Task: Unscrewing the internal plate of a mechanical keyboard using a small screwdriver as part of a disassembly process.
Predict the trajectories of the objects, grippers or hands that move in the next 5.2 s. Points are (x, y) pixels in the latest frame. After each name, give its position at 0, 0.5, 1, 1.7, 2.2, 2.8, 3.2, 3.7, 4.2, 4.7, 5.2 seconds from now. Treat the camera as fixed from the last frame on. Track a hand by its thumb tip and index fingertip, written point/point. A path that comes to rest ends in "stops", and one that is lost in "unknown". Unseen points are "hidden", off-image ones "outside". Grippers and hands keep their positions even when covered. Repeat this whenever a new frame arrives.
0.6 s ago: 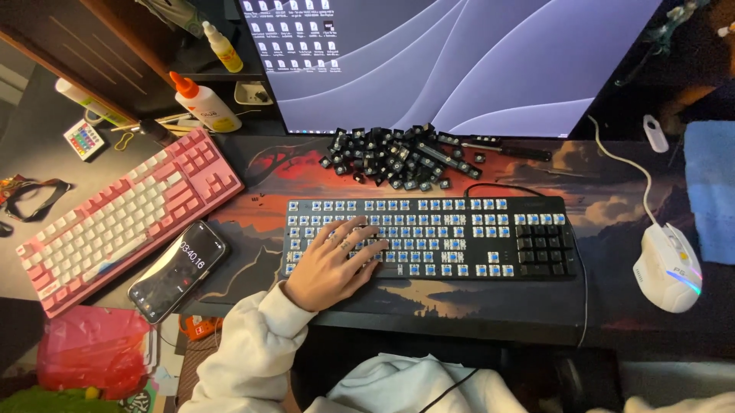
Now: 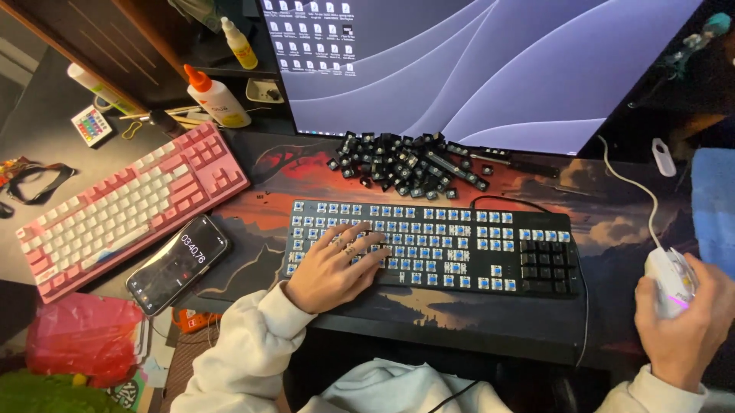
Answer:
white wired mouse: (668, 282) (659, 279) (663, 278) (649, 274) (653, 283) (657, 280) (658, 279) (664, 274) (657, 273) (651, 275) (665, 276)
right hand: (660, 278)/(692, 259) (652, 281)/(678, 255) (648, 282)/(685, 258) (638, 275)/(650, 251) (647, 286)/(655, 257) (649, 283)/(660, 254) (651, 281)/(662, 254) (651, 273)/(667, 252) (647, 274)/(661, 251) (641, 277)/(662, 246) (655, 281)/(674, 252)

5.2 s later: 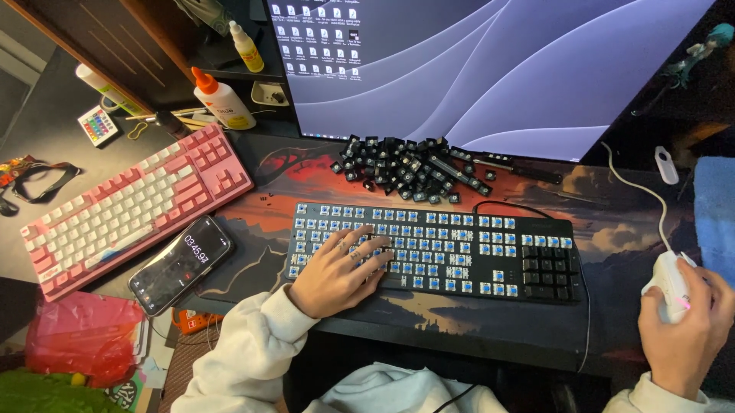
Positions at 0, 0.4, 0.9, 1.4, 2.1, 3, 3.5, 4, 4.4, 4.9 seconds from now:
left hand: (384, 272)/(393, 255) (385, 272)/(393, 255) (385, 272)/(393, 255) (384, 272)/(393, 255) (387, 272)/(394, 255) (453, 320)/(470, 290) (460, 335)/(477, 290) (461, 344)/(476, 290) (464, 343)/(476, 289) (462, 332)/(479, 289)
right hand: (660, 291)/(680, 262) (661, 293)/(675, 263) (661, 293)/(674, 263) (663, 293)/(673, 264) (660, 289)/(675, 263) (520, 298)/(528, 242) (529, 299)/(534, 258) (529, 293)/(533, 267) (541, 289)/(535, 269) (510, 207)/(505, 161)

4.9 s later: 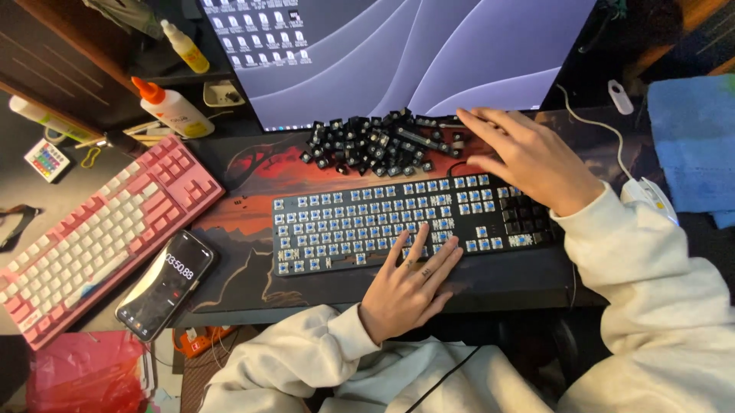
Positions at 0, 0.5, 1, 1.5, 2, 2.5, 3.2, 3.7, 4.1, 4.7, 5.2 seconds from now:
small black keycap: (513, 227) (513, 227) (512, 226) (513, 227) (499, 152) hidden hidden hidden hidden hidden hidden
right hand: (479, 166)/(466, 122) (518, 242)/(509, 197) (510, 231)/(520, 217) (513, 228)/(527, 221) (498, 180)/(508, 163) (523, 223)/(522, 194) (515, 223)/(520, 199) (514, 223)/(525, 198) (512, 214)/(523, 208) stops

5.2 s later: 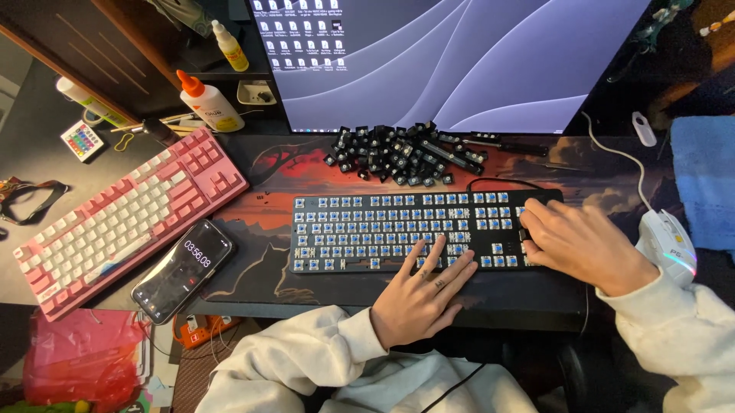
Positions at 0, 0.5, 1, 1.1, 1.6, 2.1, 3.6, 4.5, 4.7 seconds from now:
small black keycap: (524, 223) (524, 223) (524, 223) (524, 223) (524, 223) (524, 223) (528, 222) (526, 222) (521, 195)
right hand: (526, 236)/(541, 229) (528, 239)/(540, 225) (526, 240)/(539, 226) (526, 240)/(538, 226) (530, 231)/(541, 221) (515, 163)/(506, 145) (526, 234)/(525, 219) (528, 220)/(533, 215) (522, 205)/(520, 189)

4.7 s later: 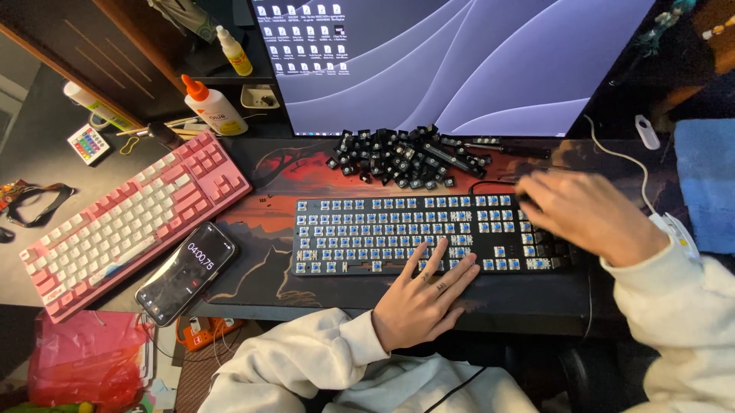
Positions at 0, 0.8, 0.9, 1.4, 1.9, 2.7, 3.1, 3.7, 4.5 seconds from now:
right hand: (525, 207)/(523, 192) (536, 241)/(539, 219) (536, 242)/(539, 220) (533, 250)/(535, 223) (529, 243)/(546, 225) (542, 237)/(537, 213) (548, 269)/(548, 231) (560, 271)/(562, 245) (571, 260)/(566, 245)

